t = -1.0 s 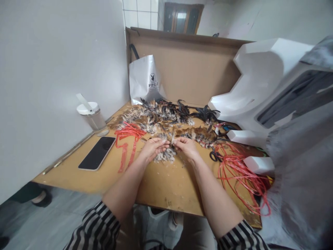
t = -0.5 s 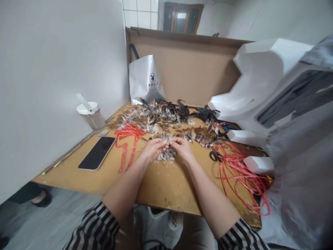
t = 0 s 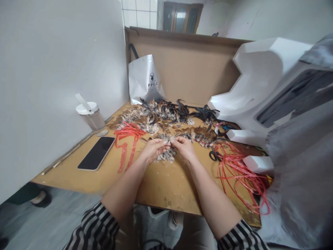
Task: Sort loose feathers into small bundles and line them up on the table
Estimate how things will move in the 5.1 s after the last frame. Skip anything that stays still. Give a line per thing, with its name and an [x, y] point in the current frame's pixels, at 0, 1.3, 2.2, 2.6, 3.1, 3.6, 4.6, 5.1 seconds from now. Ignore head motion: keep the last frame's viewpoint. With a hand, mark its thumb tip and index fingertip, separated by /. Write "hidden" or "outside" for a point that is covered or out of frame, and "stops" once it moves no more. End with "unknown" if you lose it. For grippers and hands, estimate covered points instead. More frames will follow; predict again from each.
small bundle of brown and grey feathers: [168, 140] [169, 141] [159, 134] [159, 134] [162, 138] [162, 138] [166, 140] [166, 141]
left hand: [167, 143]/[168, 143] [170, 146]/[170, 147] [159, 136]/[159, 137] [158, 139]/[158, 139] [161, 142]/[161, 143] [162, 142]/[162, 142] [166, 145]/[167, 146] [166, 146]/[166, 148]
right hand: [171, 140]/[173, 143] [172, 144]/[173, 145] [171, 147]/[171, 149] [170, 149]/[170, 151] [170, 156]/[171, 157] [175, 140]/[175, 139] [169, 144]/[170, 144] [167, 145]/[169, 145]

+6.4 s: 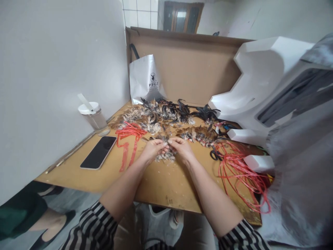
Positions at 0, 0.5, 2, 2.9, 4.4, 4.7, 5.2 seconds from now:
right hand: [170, 141]/[170, 143] [166, 153]/[167, 154] [170, 142]/[174, 146] [170, 143]/[171, 145] [169, 155]/[171, 157] [173, 150]/[174, 152] [172, 147]/[174, 148]

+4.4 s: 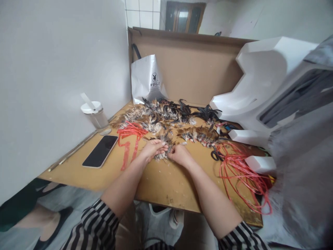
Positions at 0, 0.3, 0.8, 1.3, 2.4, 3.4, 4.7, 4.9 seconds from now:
right hand: [170, 154]/[172, 156] [174, 150]/[175, 152] [173, 147]/[175, 148] [175, 147]/[176, 148] [170, 144]/[172, 144] [174, 152]/[173, 152] [172, 144]/[174, 146] [172, 144]/[174, 145]

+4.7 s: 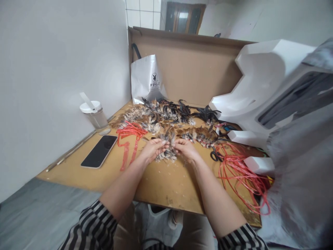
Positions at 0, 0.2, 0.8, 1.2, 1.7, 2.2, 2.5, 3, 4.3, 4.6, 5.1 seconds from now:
left hand: [166, 142]/[167, 143] [166, 143]/[168, 144] [168, 144]/[167, 144] [168, 144]/[167, 145] [167, 143]/[167, 144] [167, 144]/[167, 145] [168, 144]/[166, 145] [169, 145]/[168, 146] [169, 146]/[169, 146] [169, 147]/[169, 147] [172, 148]/[172, 150]

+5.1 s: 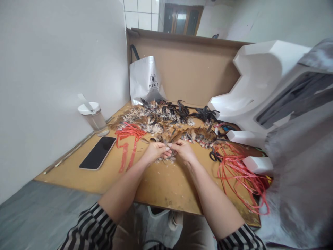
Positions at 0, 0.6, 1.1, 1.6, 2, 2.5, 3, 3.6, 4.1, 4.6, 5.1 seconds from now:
small bundle of brown and grey feathers: [167, 140] [166, 141] [166, 140] [163, 137] [165, 138] [159, 131] [157, 132] [160, 134] [164, 139] [166, 141] [166, 141]
left hand: [171, 148]/[171, 150] [171, 150]/[170, 154] [170, 149]/[171, 151] [165, 143]/[167, 143] [166, 144]/[168, 144] [158, 138]/[159, 136] [155, 137]/[157, 135] [157, 139]/[159, 136] [164, 143]/[166, 143] [166, 145]/[168, 147] [168, 146]/[167, 149]
right hand: [169, 144]/[173, 147] [168, 146]/[171, 149] [169, 145]/[173, 149] [167, 145]/[167, 141] [165, 147]/[166, 144] [171, 144]/[170, 144] [172, 155]/[172, 155] [179, 145]/[179, 148] [170, 143]/[171, 144] stops

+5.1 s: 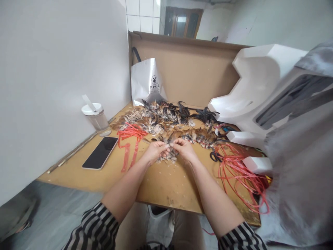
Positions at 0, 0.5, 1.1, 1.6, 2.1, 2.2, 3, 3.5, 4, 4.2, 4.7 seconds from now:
small bundle of brown and grey feathers: [168, 141] [166, 139] [160, 133] [159, 134] [167, 138] [168, 139] stops
left hand: [170, 146]/[169, 149] [166, 143]/[167, 145] [161, 139]/[162, 139] [161, 139]/[162, 139] [166, 144]/[168, 144] [167, 145]/[169, 145] [167, 144]/[167, 146] [166, 144]/[167, 144] [168, 145]/[168, 146] [168, 146]/[168, 147] [169, 146]/[170, 148]
right hand: [171, 144]/[173, 145] [172, 144]/[172, 145] [167, 157]/[168, 157] [172, 148]/[174, 148] [173, 143]/[175, 144] [172, 143]/[173, 144] [170, 145]/[170, 146] [171, 143]/[170, 144] [168, 144]/[170, 145] [169, 145]/[171, 144] [171, 143]/[173, 144]

